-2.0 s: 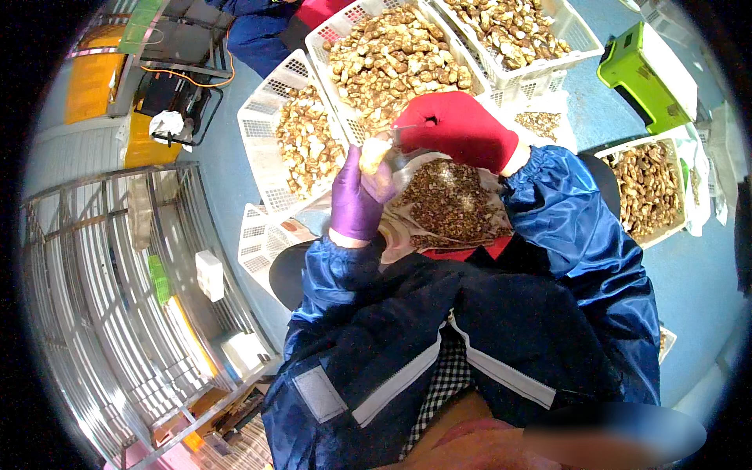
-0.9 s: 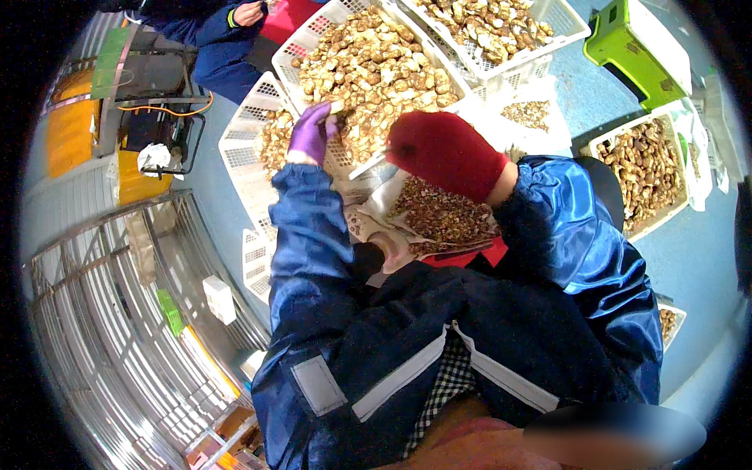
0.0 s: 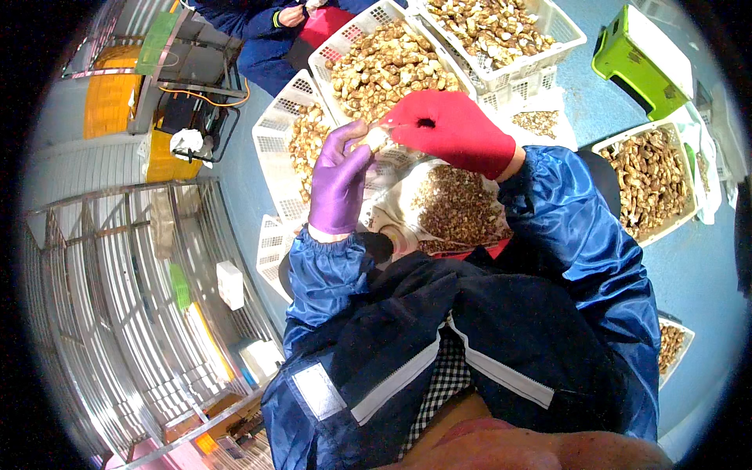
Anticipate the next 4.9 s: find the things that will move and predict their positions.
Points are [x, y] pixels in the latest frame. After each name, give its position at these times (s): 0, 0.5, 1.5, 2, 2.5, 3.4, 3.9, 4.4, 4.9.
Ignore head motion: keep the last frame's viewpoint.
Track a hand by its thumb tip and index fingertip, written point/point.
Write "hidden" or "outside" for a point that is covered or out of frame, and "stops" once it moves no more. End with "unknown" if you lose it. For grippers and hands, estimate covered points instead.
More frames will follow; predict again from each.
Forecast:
small metal knife: [392, 127] [390, 124] [380, 130] [383, 129] [378, 133] [383, 131] [385, 130] [389, 136] [394, 138]
pale brown mushroom: [374, 140] [367, 143] [361, 150] [366, 144] [362, 152] hidden hidden hidden hidden
pale brown mushroom: hidden hidden hidden hidden hidden [353, 88] [366, 138] [368, 157] [373, 154]
left hand: [367, 151]/[363, 127] [371, 155]/[358, 123] [359, 165]/[356, 134] [351, 148]/[364, 127] [354, 153]/[361, 134] [358, 91]/[349, 85] [375, 147]/[374, 124] [387, 167]/[379, 132] [386, 163]/[382, 124]
right hand: [404, 142]/[399, 129] [402, 139]/[396, 125] [390, 144]/[385, 141] [388, 140]/[382, 134] [379, 142]/[379, 134] [407, 165]/[409, 153] [390, 138]/[389, 133] [402, 156]/[393, 144] [399, 150]/[398, 137]

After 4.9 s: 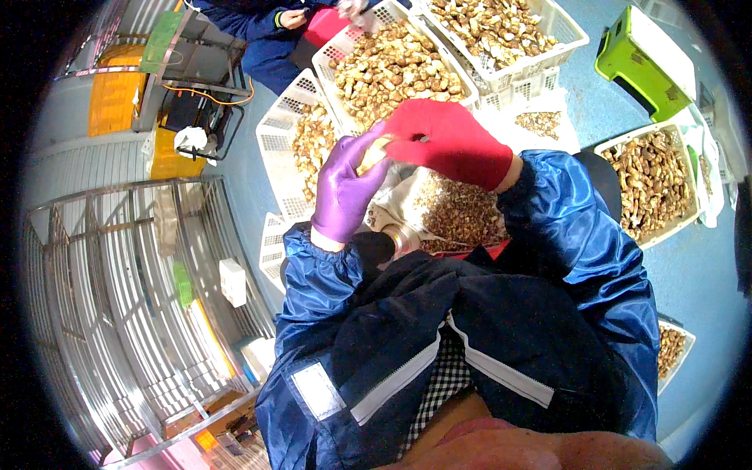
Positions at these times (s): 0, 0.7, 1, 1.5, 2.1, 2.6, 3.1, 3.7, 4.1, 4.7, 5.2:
small metal knife: [394, 139] [393, 129] [387, 136] [387, 127] [380, 127] [365, 147] [361, 151] [363, 152] hidden hidden hidden
pale brown mushroom: [374, 154] [377, 152] [366, 156] [369, 151] [365, 151] [356, 166] [353, 182] [357, 185] [368, 212] hidden hidden
left hand: [387, 163]/[382, 125] [372, 168]/[378, 129] [386, 171]/[377, 128] [374, 166]/[370, 143] [363, 154]/[369, 141] [344, 162]/[361, 149] [356, 182]/[347, 159] [373, 196]/[353, 164] [358, 194]/[369, 188] [383, 90]/[385, 75] [392, 119]/[387, 108]
right hand: [398, 150]/[398, 137] [401, 144]/[402, 144] [393, 146]/[389, 140] [397, 139]/[388, 141] [388, 142]/[381, 139] [378, 161]/[364, 153] [371, 163]/[364, 162] [368, 164]/[370, 163] [405, 198]/[413, 189] [417, 173]/[422, 165] [413, 128]/[412, 110]

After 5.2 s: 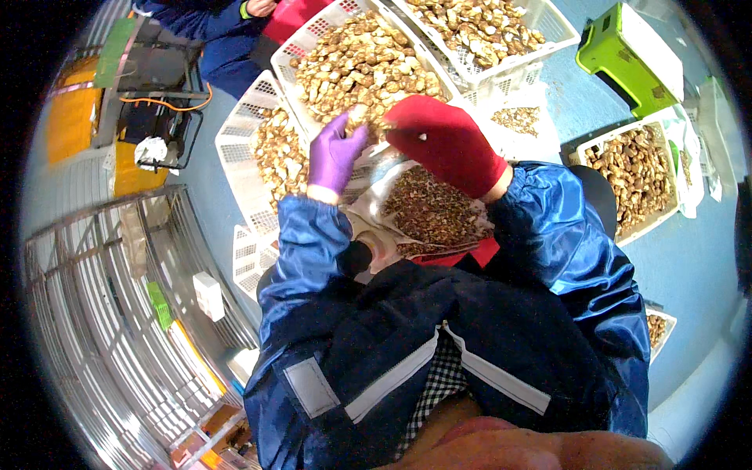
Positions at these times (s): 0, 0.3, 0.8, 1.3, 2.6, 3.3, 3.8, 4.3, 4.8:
small metal knife: hidden [381, 160] [380, 169] [378, 171] [366, 190] [365, 181] [362, 193] [377, 166] [371, 191]
pale brown mushroom: [356, 117] [358, 164] [361, 185] [357, 185] [347, 192] [350, 197] [340, 203] [348, 185] [352, 200]
left hand: [365, 128]/[359, 114] [362, 181]/[349, 149] [363, 201]/[349, 169] [350, 202]/[347, 170] [353, 208]/[343, 171] [341, 204]/[346, 178] [332, 202]/[340, 180] [349, 200]/[344, 163] [368, 211]/[355, 174]
right hand: [394, 148]/[392, 126] [387, 173]/[379, 156] [394, 186]/[388, 173] [389, 190]/[381, 174] [373, 193]/[362, 177] [372, 206]/[363, 182] [369, 210]/[366, 193] [383, 186]/[375, 176] [377, 204]/[372, 185]

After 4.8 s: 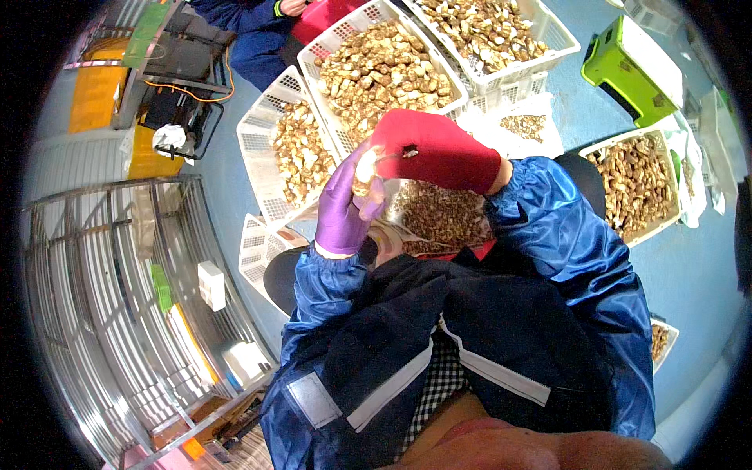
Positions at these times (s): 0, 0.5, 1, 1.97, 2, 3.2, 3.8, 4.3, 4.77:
small metal knife: [383, 157] hidden hidden [392, 158] [393, 158] hidden hidden [402, 127] [397, 152]
pale brown mushroom: hidden hidden [358, 82] [370, 164] [371, 165] [308, 162] hidden hidden hidden
pale brown mushroom: hidden hidden hidden hidden hidden hidden [393, 95] [370, 128] [374, 164]
left hand: [379, 181]/[370, 147] [312, 126]/[322, 128] [377, 82]/[359, 83] [377, 179]/[374, 144] [376, 178]/[375, 146] [313, 165]/[310, 153] [393, 97]/[394, 87] [360, 121]/[372, 103] [382, 179]/[376, 142]
right hand: [388, 168]/[385, 153] [415, 171]/[416, 159] [407, 158]/[410, 149] [397, 176]/[387, 147] [398, 172]/[389, 146] [414, 176]/[415, 167] [422, 176]/[422, 165] [416, 134]/[424, 129] [406, 166]/[395, 155]

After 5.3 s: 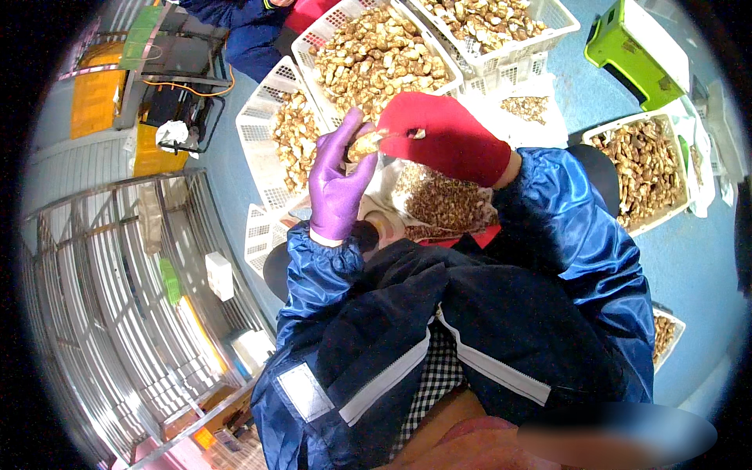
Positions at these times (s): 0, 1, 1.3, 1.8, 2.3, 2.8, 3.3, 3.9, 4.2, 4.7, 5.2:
small metal knife: [390, 134] [377, 128] [373, 125] hidden hidden hidden [390, 104] [375, 129] [383, 131] [372, 135] [369, 137]
pale brown mushroom: hidden hidden hidden hidden hidden hidden [365, 113] [359, 137] [362, 140] [359, 145] [358, 152]
left hand: [372, 157]/[355, 113] [343, 153]/[348, 123] [335, 147]/[351, 127] [288, 141]/[294, 133] [381, 87]/[377, 76] [402, 69]/[393, 61] [338, 119]/[351, 104] [361, 152]/[362, 121] [368, 149]/[359, 118] [348, 159]/[352, 114] [345, 158]/[355, 123]
right hand: [393, 147]/[387, 133] [381, 139]/[378, 127] [379, 144]/[377, 135] [401, 167]/[401, 155] [411, 152]/[412, 142] [410, 153]/[411, 142] [393, 115]/[388, 92] [391, 140]/[374, 126] [390, 141]/[383, 124] [377, 145]/[375, 129] [379, 142]/[378, 142]

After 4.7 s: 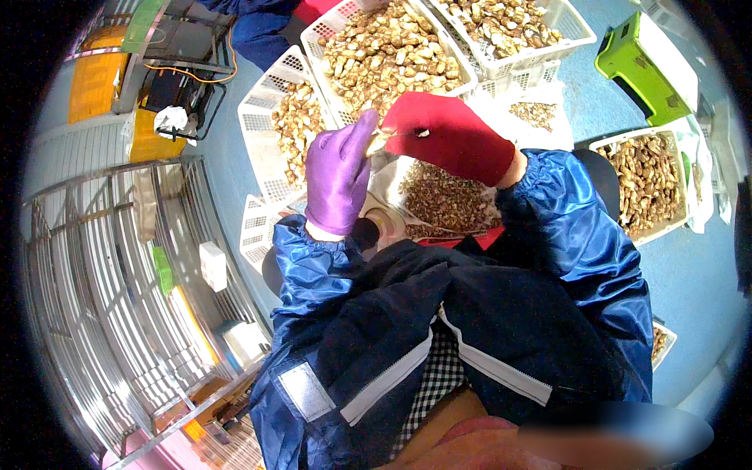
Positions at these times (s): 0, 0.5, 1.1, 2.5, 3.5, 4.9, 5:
small metal knife: [391, 134] [388, 135] [387, 143] hidden [394, 113] [390, 125] [389, 119]
pale brown mushroom: hidden hidden hidden hidden [373, 114] [367, 141] [368, 140]
left hand: [362, 156]/[371, 110] [359, 155]/[374, 120] [375, 153]/[368, 140] [330, 118]/[324, 111] [381, 126]/[375, 99] [377, 154]/[373, 118] [377, 155]/[371, 118]
right hand: [396, 145]/[395, 128] [398, 142]/[397, 141] [390, 149]/[379, 131] [413, 172]/[416, 160] [399, 124]/[401, 106] [393, 131]/[391, 126] [391, 130]/[390, 128]

